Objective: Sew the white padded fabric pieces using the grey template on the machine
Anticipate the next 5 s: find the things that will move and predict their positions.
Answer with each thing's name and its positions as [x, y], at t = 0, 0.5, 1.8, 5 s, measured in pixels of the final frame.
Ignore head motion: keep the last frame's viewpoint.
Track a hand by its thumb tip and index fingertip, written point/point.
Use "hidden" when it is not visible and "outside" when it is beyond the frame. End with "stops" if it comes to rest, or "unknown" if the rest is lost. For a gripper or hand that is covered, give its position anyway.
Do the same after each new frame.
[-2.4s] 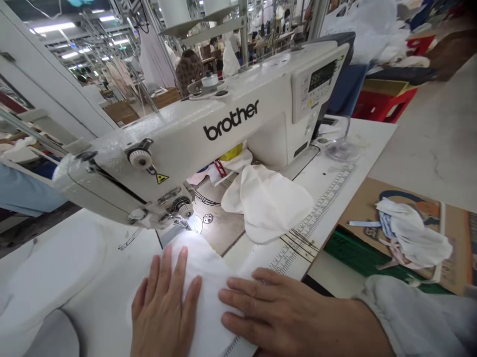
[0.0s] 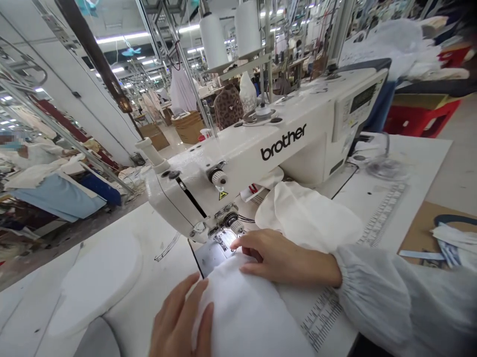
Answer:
white padded fabric piece: [242, 312] [245, 316] [228, 346] [239, 353]
left hand: [211, 304]/[213, 281] [221, 293]/[217, 262] outside unknown
right hand: [245, 267]/[232, 253] [258, 309]/[239, 275] [260, 356]/[231, 327] outside

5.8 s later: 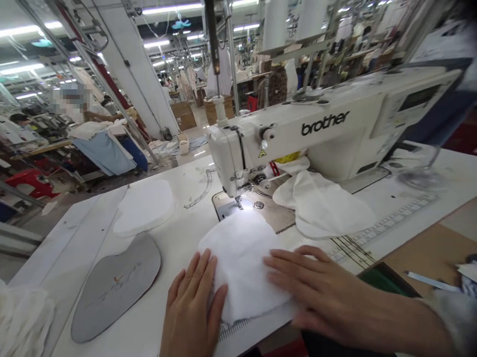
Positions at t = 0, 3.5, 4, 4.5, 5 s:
white padded fabric piece: [242, 266] [245, 265] [243, 242] stops
grey template: [117, 284] [245, 261] [243, 247] stops
left hand: [216, 288]/[215, 259] [213, 273]/[219, 258] [228, 237]/[237, 219] [231, 236]/[241, 218] [238, 237]/[243, 219]
right hand: [292, 314]/[268, 279] [259, 237]/[256, 228] [262, 240]/[254, 225] [267, 246]/[259, 224] [268, 247]/[263, 242]

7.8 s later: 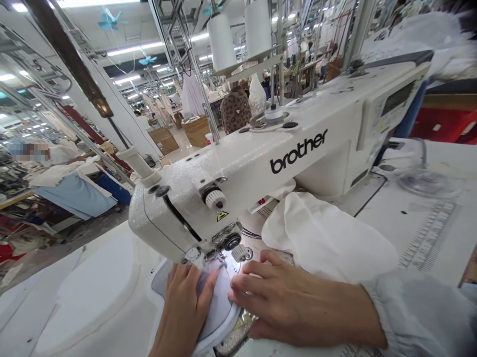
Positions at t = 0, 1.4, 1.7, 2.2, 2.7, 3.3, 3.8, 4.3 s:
white padded fabric piece: [198, 300] [183, 306] [186, 313] [193, 317] [196, 319] [199, 321] [198, 318] [189, 310]
grey template: [197, 298] [180, 304] [182, 312] [189, 317] [193, 318] [197, 321] [196, 318] [188, 309]
left hand: [212, 275]/[210, 268] [211, 286]/[220, 270] [208, 288]/[218, 270] [211, 290]/[218, 268] [211, 297]/[222, 272] [217, 287]/[219, 265] [218, 298]/[224, 274] [213, 283]/[217, 266]
right hand: [247, 336]/[236, 302] [238, 303]/[237, 287] [239, 304]/[240, 285] [239, 303]/[242, 286] [241, 297]/[245, 292] [243, 285]/[245, 285] [251, 303]/[256, 303] [248, 285]/[243, 286]

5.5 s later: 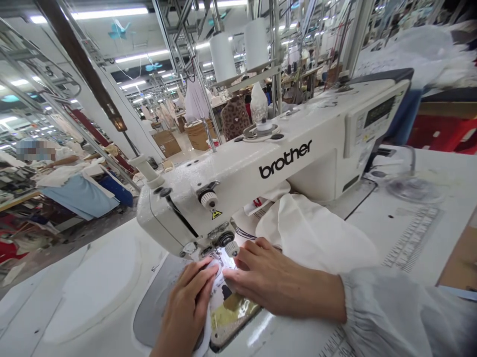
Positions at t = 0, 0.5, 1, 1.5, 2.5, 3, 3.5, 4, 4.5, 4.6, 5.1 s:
white padded fabric piece: [175, 305] [178, 310] [186, 310] [193, 312] [206, 316] [214, 315] [217, 319] [212, 317] [210, 314] [210, 314] [207, 310]
grey template: [172, 304] [175, 309] [184, 310] [192, 312] [206, 316] [213, 315] [216, 319] [210, 317] [209, 314] [209, 314] [206, 309]
left hand: [211, 277]/[219, 268] [208, 279]/[218, 266] [204, 285]/[219, 266] [208, 283]/[217, 264] [212, 285]/[216, 264] [218, 288]/[217, 267] [222, 284]/[218, 264] [215, 278]/[213, 261] [216, 272]/[213, 260] stops
right hand: [236, 283]/[239, 281] [236, 286]/[239, 282] [236, 286]/[241, 282] [236, 286]/[241, 282] [237, 294]/[235, 282] [245, 291]/[243, 291] [245, 281]/[246, 286] [244, 275]/[244, 279] [243, 272]/[245, 277] stops

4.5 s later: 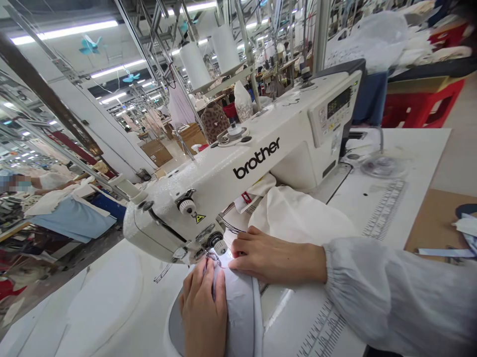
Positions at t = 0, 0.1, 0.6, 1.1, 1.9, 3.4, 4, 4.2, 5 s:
white padded fabric piece: [213, 313] [213, 313] [209, 310] [205, 306] [202, 302] [198, 298] [195, 290] [194, 283] [192, 276]
grey template: [212, 313] [211, 313] [209, 310] [205, 306] [202, 302] [198, 297] [194, 289] [194, 283] [192, 275]
left hand: [215, 273]/[212, 262] [216, 271]/[212, 261] [212, 271]/[211, 261] [212, 269]/[210, 260] [212, 269]/[209, 262] [209, 268]/[206, 259] [211, 265]/[209, 268] [211, 263]/[206, 284] [213, 266]/[204, 286]
right hand: [239, 269]/[242, 273] [238, 268]/[241, 272] [237, 266]/[241, 270] [236, 269]/[242, 269] [237, 281]/[241, 273] [235, 288]/[242, 279] [233, 287]/[237, 278] [233, 289]/[234, 277] [230, 283]/[234, 280]

